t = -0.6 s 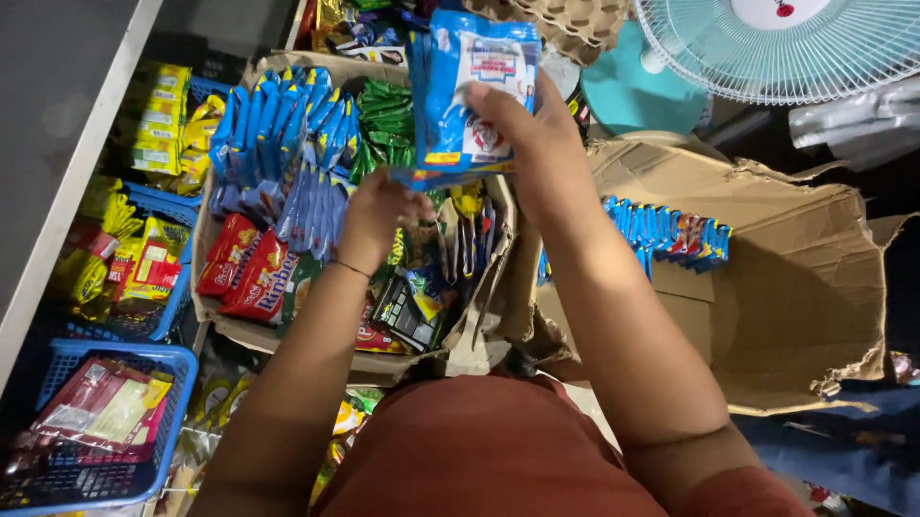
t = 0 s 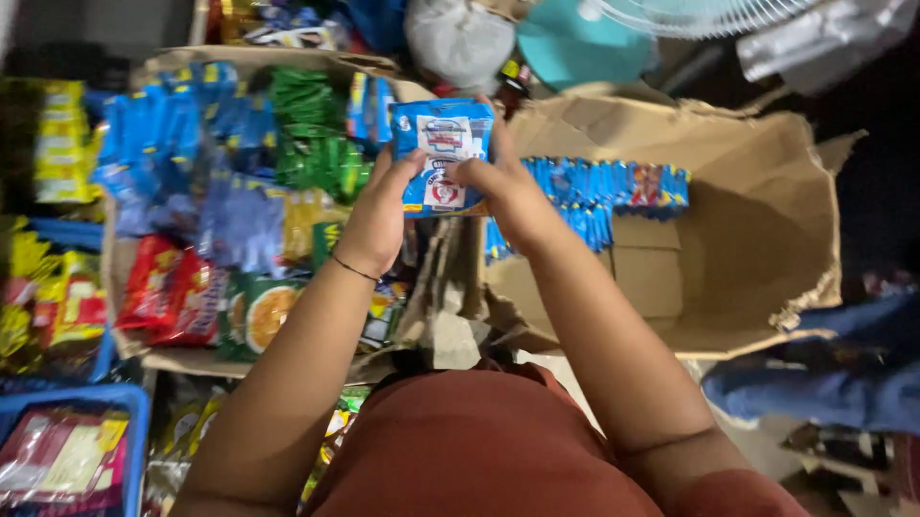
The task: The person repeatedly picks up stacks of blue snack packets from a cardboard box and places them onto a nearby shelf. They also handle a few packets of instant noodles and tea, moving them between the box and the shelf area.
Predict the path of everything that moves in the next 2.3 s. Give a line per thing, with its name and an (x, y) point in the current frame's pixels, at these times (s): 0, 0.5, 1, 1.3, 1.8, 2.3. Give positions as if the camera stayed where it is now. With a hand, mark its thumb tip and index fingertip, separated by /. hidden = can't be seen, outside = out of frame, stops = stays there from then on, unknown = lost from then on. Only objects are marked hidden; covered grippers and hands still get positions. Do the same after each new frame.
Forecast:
stack of blue snack packets: (441, 157) (646, 199) (583, 226) (564, 220) (581, 221) (593, 199)
left hand: (418, 154)/(433, 134) (621, 217)/(612, 189) (581, 233)/(575, 221) (569, 254)/(556, 234) (572, 242)/(555, 219) (451, 180)/(457, 164)
right hand: (460, 164)/(476, 100) (634, 210)/(666, 197) (586, 223)/(579, 227) (571, 224)/(569, 221) (596, 214)/(593, 216) (476, 137)/(471, 127)

